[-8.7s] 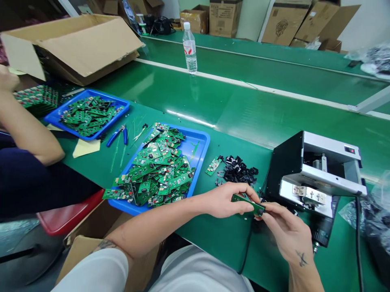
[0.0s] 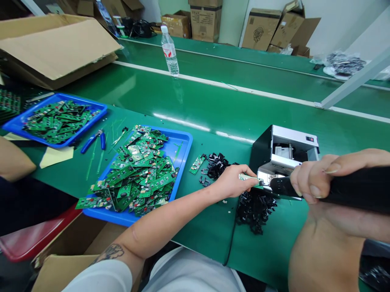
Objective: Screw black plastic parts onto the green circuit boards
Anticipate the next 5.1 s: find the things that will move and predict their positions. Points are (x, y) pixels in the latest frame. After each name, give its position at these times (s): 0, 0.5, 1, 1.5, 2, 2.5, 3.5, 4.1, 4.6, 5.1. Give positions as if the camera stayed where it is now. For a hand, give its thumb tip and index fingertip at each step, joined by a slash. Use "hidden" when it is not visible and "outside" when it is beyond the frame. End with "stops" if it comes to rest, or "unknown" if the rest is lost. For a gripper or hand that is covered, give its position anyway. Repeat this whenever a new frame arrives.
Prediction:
black electric screwdriver: (341, 188) (319, 204) (312, 208) (311, 205) (311, 205) (311, 205) (311, 205) (311, 205) (311, 205) (327, 212)
green circuit board: (250, 180) (249, 181) (240, 179) (239, 175) (246, 179) (255, 205) (259, 216) (256, 214) (248, 194) (250, 178)
small black plastic part: hidden hidden hidden hidden hidden (267, 212) (265, 224) (262, 225) hidden hidden
left hand: (259, 182)/(256, 181) (254, 180)/(249, 177) (250, 178)/(242, 178) (249, 172)/(244, 177) (253, 187)/(246, 183) (263, 211)/(259, 212) (262, 222)/(268, 216) (263, 218)/(268, 218) (257, 199)/(258, 198) (256, 180)/(252, 179)

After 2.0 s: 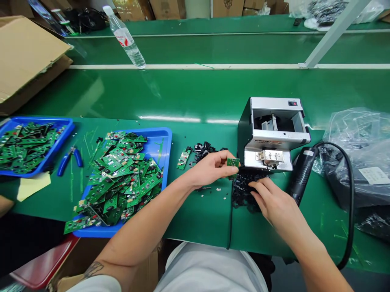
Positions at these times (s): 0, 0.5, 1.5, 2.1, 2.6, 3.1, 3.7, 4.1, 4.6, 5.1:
black electric screwdriver: (301, 175) (301, 175) (301, 175) (301, 175) (301, 175) (319, 177) hidden hidden hidden (365, 153)
green circuit board: (233, 163) (247, 187) (253, 197) (249, 196) (238, 178) (239, 161) stops
small black plastic part: hidden (261, 190) (259, 204) (257, 205) hidden hidden hidden hidden hidden hidden
left hand: (240, 170)/(235, 167) (255, 191)/(252, 193) (256, 202)/(261, 195) (256, 199)/(260, 198) (247, 181)/(249, 180) (245, 161)/(241, 162) (247, 160)/(240, 161) stops
right hand: (254, 192)/(250, 187) (260, 192)/(263, 191) (262, 202)/(261, 200) (263, 201)/(261, 200) (298, 187)/(296, 174) (313, 163)/(309, 160) unknown

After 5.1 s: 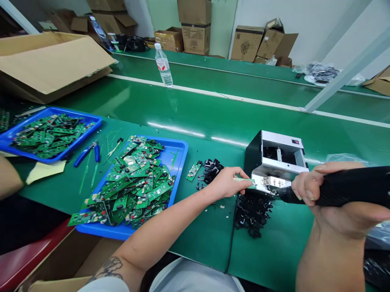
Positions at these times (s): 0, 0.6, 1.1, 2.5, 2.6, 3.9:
black electric screwdriver: (344, 188) (332, 162) (335, 160) (383, 188) (380, 190) (350, 187)
right hand: outside/(322, 171) outside/(316, 147) (388, 186)/(314, 149) outside/(327, 174) outside/(327, 174) outside/(345, 171)

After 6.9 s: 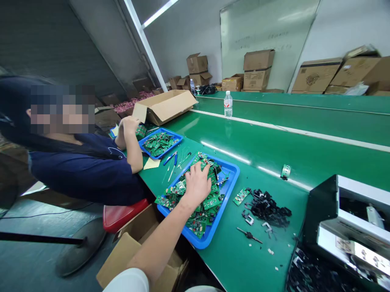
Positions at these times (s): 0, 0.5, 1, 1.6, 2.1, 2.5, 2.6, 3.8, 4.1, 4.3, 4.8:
green circuit board: hidden hidden (248, 181) (268, 201) (280, 220) (286, 234) (287, 237) (294, 229) (311, 232) (310, 233) (314, 234)
small black plastic part: hidden hidden hidden (271, 229) (294, 244) (301, 251) (302, 254) (308, 239) (321, 237) stops
left hand: (209, 178)/(209, 165) (228, 184)/(228, 164) (266, 183)/(260, 173) (275, 200)/(271, 192) (289, 222)/(277, 215) (296, 239)/(286, 232) (296, 240)/(288, 234) (301, 229)/(300, 232) (310, 227)/(311, 231) (310, 228)/(308, 230) (314, 232)/(310, 233)

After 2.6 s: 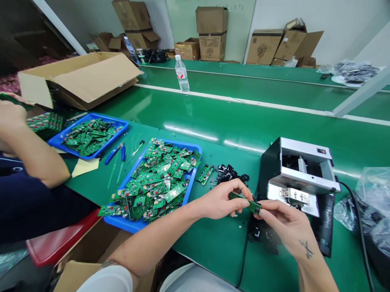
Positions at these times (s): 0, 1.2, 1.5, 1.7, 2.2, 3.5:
black electric screwdriver: (325, 223) (325, 223) (343, 229) outside hidden hidden
green circuit board: (246, 202) (251, 192) (263, 190) (262, 191) (265, 191) (266, 191)
small black plastic part: (257, 212) (260, 197) (269, 191) (269, 191) (271, 191) (273, 194)
left hand: (252, 204)/(247, 199) (256, 191)/(255, 193) (262, 186)/(262, 189) (262, 187)/(261, 189) (264, 190)/(262, 191) (267, 191)/(264, 193)
right hand: (260, 212)/(257, 208) (336, 203)/(341, 207) (316, 202)/(324, 203) (378, 217)/(370, 211) unknown

